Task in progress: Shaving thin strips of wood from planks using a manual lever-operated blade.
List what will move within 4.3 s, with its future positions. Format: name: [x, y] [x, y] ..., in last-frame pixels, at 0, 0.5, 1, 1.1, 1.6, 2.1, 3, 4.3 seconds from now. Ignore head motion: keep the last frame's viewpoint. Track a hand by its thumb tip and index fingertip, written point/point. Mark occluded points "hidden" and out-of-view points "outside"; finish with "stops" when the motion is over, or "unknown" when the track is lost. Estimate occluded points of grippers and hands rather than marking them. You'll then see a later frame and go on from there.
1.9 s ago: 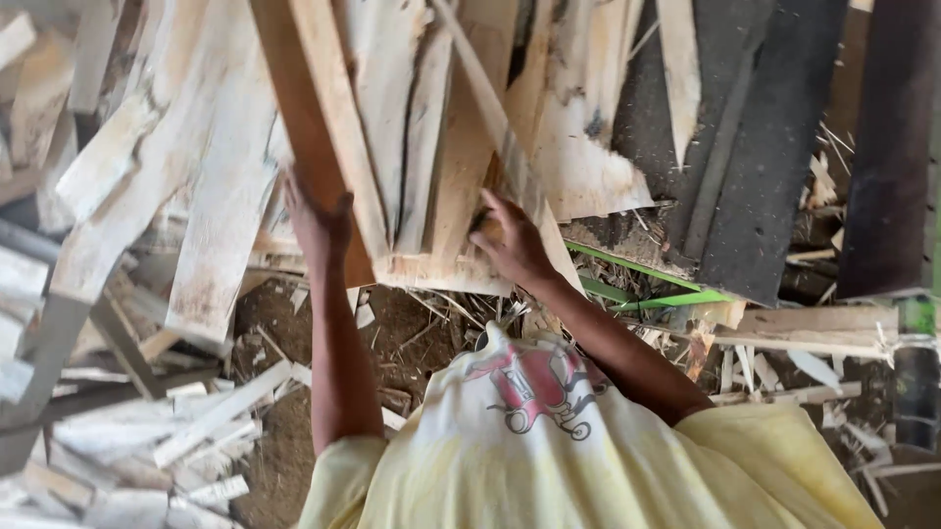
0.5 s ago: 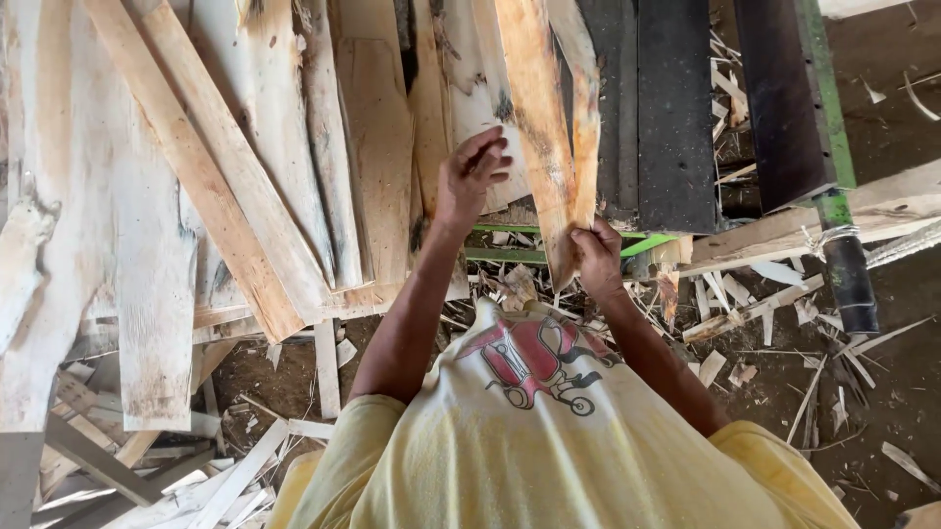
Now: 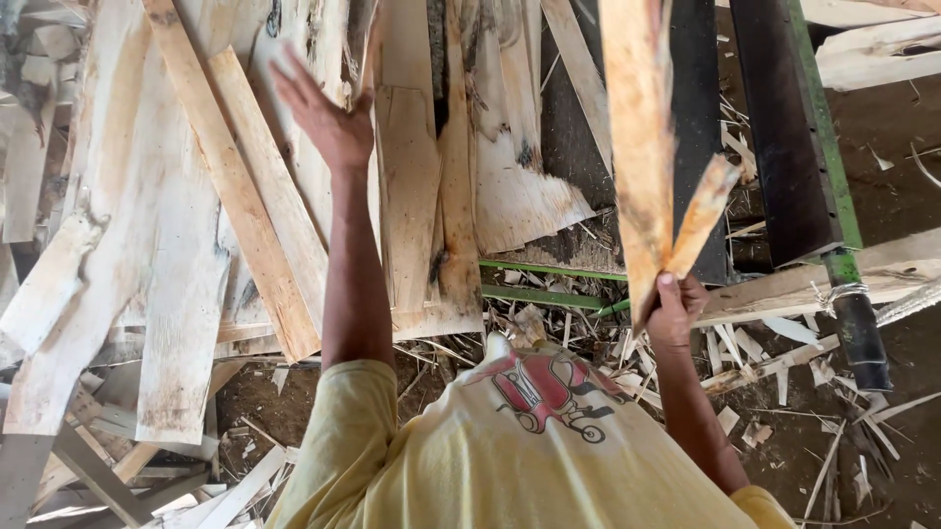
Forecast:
green lever blade with black handle: [801, 162] [801, 162] [801, 162] [801, 162] [801, 162] outside [902, 214] [908, 219]
forked wood strip with dark stain: [647, 162] [676, 201] [666, 285] [682, 291] [763, 297] [770, 264] stops
short wood strip with reddish edge: hidden [534, 126] [567, 233] [607, 226] [677, 224] [661, 212] [679, 202] [707, 211]
left hand: [361, 84]/[288, 45] [497, 139]/[490, 147] [539, 255]/[534, 247] [564, 267]/[559, 254] [643, 219]/[648, 213] [641, 193]/[649, 187] [646, 216]/[655, 197] [695, 229]/[685, 194]
right hand: [665, 274]/[658, 288] [668, 280]/[663, 280] [678, 360]/[680, 377] [698, 369]/[697, 386] [786, 386]/[787, 376] [859, 362]/[856, 329] [810, 367]/[824, 358] [829, 358]/[835, 332]

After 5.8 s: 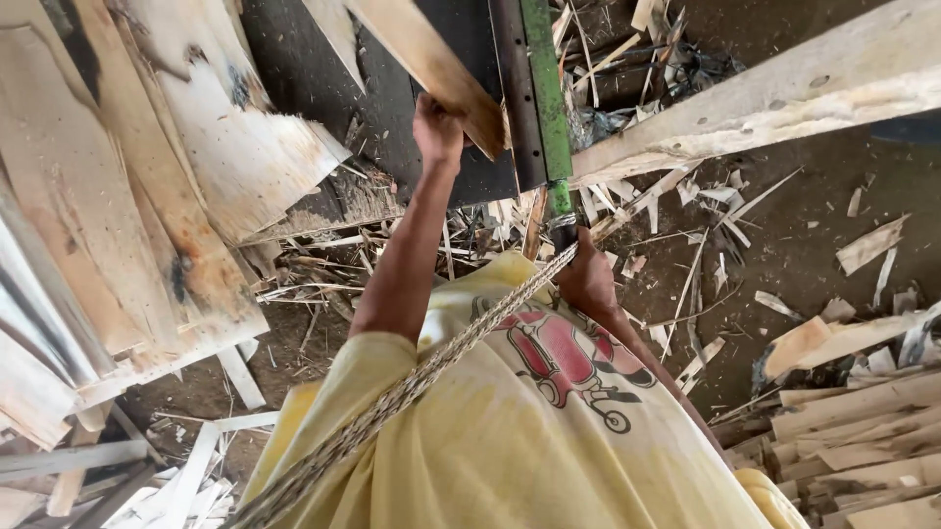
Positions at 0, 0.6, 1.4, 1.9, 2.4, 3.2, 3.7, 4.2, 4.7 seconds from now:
green lever blade with black handle: [537, 103] [539, 100] [550, 98] [530, 96] [519, 93] [530, 90] [530, 95] [542, 111] [582, 95]
short wood strip with reddish edge: [426, 62] [393, 75] [398, 112] [399, 81] [366, 114] [473, 136] [386, 86] [413, 91] [427, 76]
left hand: [454, 116]/[452, 97] [410, 93]/[410, 92] [408, 117]/[402, 113] [422, 103]/[413, 104] [395, 124]/[382, 119] [514, 248]/[488, 191] [354, 181]/[354, 162] [312, 93]/[314, 81] [321, 86]/[327, 78]
right hand: [555, 253]/[572, 233] [557, 263]/[570, 238] [586, 258]/[587, 226] [560, 250]/[572, 221] [548, 256]/[550, 228] [573, 272]/[575, 234] [571, 274]/[574, 239] [574, 276]/[572, 242] [607, 274]/[603, 247]

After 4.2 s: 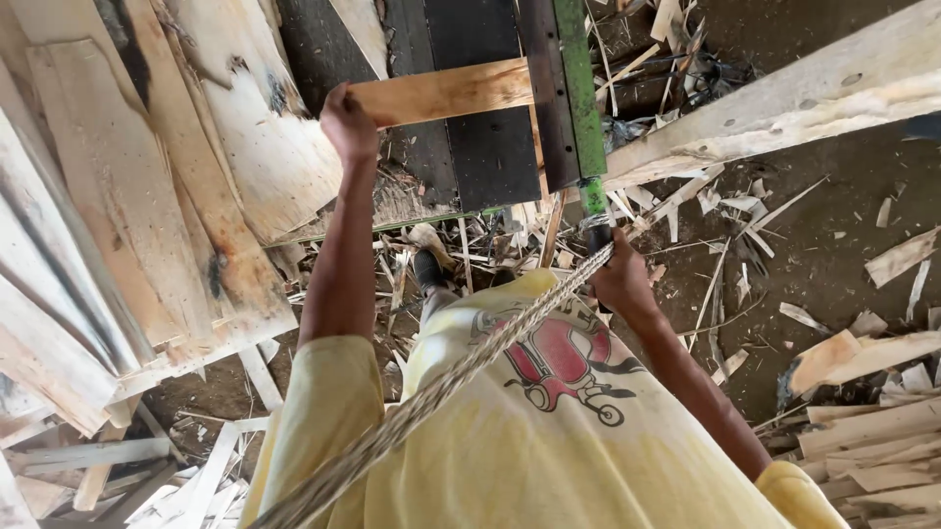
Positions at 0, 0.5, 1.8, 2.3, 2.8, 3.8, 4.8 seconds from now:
green lever blade with black handle: [568, 100] [612, 75] [547, 14] [547, 14] [547, 14] [547, 14] [596, 90]
short wood strip with reddish edge: [438, 93] [451, 79] [337, 247] hidden hidden hidden hidden
long wood strip with orange speckles: [362, 29] [362, 29] [362, 29] [362, 29] [362, 29] outside [224, 173]
left hand: [344, 94]/[345, 83] [352, 88]/[357, 80] [330, 313]/[321, 298] outside [199, 313]/[153, 294] [260, 187]/[249, 163] [323, 157]/[307, 137]
right hand: [595, 267]/[593, 235] [630, 258]/[626, 232] [492, 279]/[482, 261] [413, 285]/[411, 275] [387, 150]/[393, 126] [384, 154]/[384, 147] [658, 213]/[626, 202]

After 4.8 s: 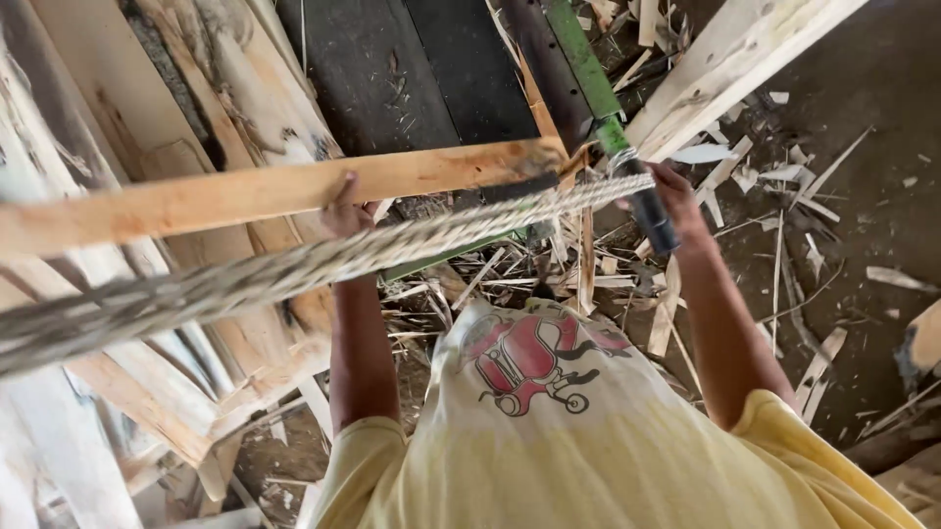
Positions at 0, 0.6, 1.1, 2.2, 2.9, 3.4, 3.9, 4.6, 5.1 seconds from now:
green lever blade with black handle: [573, 71] [576, 66] [543, 118] [554, 51] [563, 80] [565, 84] [576, 75] [565, 87] [555, 77]
long wood strip with orange speckles: [279, 191] [310, 183] [308, 185] [330, 110] [322, 206] [292, 168] [308, 173] [290, 140] [437, 144]
left hand: [355, 173]/[342, 163] [374, 150]/[371, 151] [383, 150]/[378, 152] [321, 177]/[322, 178] [351, 186]/[360, 185] [326, 159]/[321, 159] [337, 171]/[332, 169] [315, 149]/[317, 139] [451, 217]/[437, 211]
right hand: [658, 164]/[629, 165] [639, 210]/[632, 163] [597, 259]/[611, 223] [622, 233]/[625, 215] [619, 240]/[629, 222] [619, 241]/[628, 217] [634, 230]/[641, 207] [618, 243]/[620, 223] [608, 223]/[619, 209]

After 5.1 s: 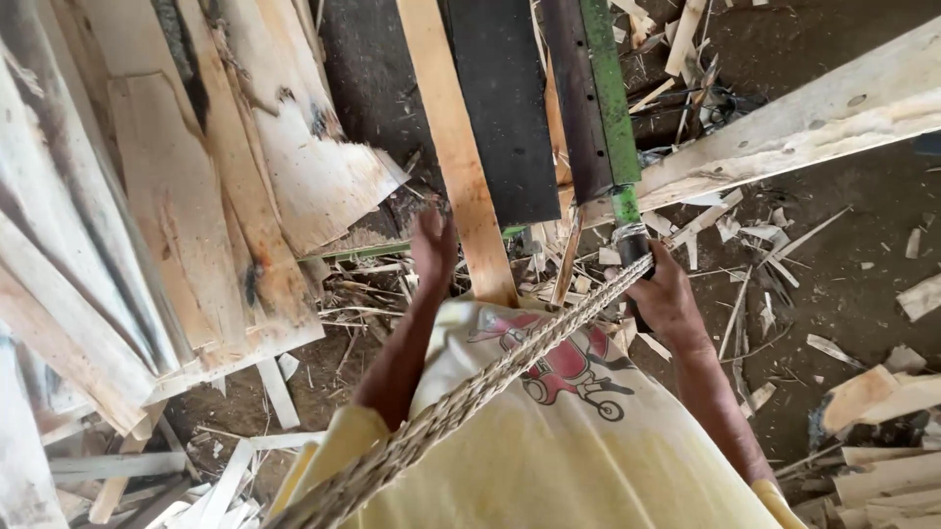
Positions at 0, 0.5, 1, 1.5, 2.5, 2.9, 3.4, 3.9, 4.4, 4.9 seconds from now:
green lever blade with black handle: [597, 110] [609, 108] [614, 99] [606, 102] [588, 116] [586, 119] [586, 116] [587, 125] [583, 116] [598, 141]
long wood strip with orange speckles: [453, 140] [465, 135] [512, 86] [531, 84] [527, 97] [526, 101] [529, 106] [538, 125] [527, 108] [503, 161]
left hand: [450, 216]/[437, 206] [476, 258]/[463, 228] [515, 176]/[495, 139] [533, 160]/[505, 117] [520, 158]/[511, 113] [529, 163]/[513, 113] [520, 155]/[515, 111] [532, 163]/[515, 117] [516, 168]/[504, 121] [495, 245]/[501, 222]
right hand: [613, 271]/[626, 258] [617, 276]/[625, 262] [619, 280]/[634, 235] [616, 284]/[636, 228] [611, 290]/[622, 234] [604, 284]/[620, 233] [611, 287]/[625, 234] [611, 285]/[627, 258] [591, 280]/[608, 257] [604, 282]/[606, 259]

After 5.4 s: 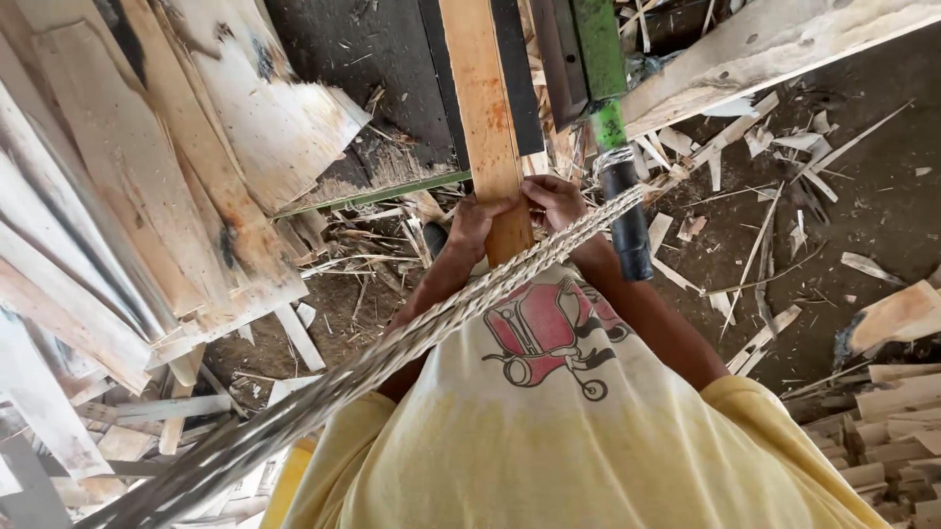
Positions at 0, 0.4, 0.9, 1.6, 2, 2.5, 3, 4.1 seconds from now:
long tan wood strip: [59, 331] [59, 331] [59, 331] [59, 331] [59, 331] [59, 331] outside outside
pale flat wood strip: [71, 294] [71, 294] [71, 294] [71, 294] [71, 294] [71, 294] [71, 294] outside
long wood strip with orange speckles: [485, 110] [483, 102] [481, 82] [349, 60] [257, 91] [15, 172] [15, 199] outside
left hand: [512, 199]/[510, 193] [513, 199]/[508, 199] [501, 195]/[504, 194] [399, 160]/[404, 159] [329, 210]/[320, 200] [83, 290]/[101, 269] [108, 291]/[82, 304] [41, 285]/[86, 259]
right hand: [527, 181]/[521, 181] [532, 195]/[525, 203] [550, 204]/[547, 204] [618, 255]/[615, 251] [478, 220]/[470, 206] [178, 290]/[155, 264] [138, 288]/[102, 237] [142, 289]/[114, 240]

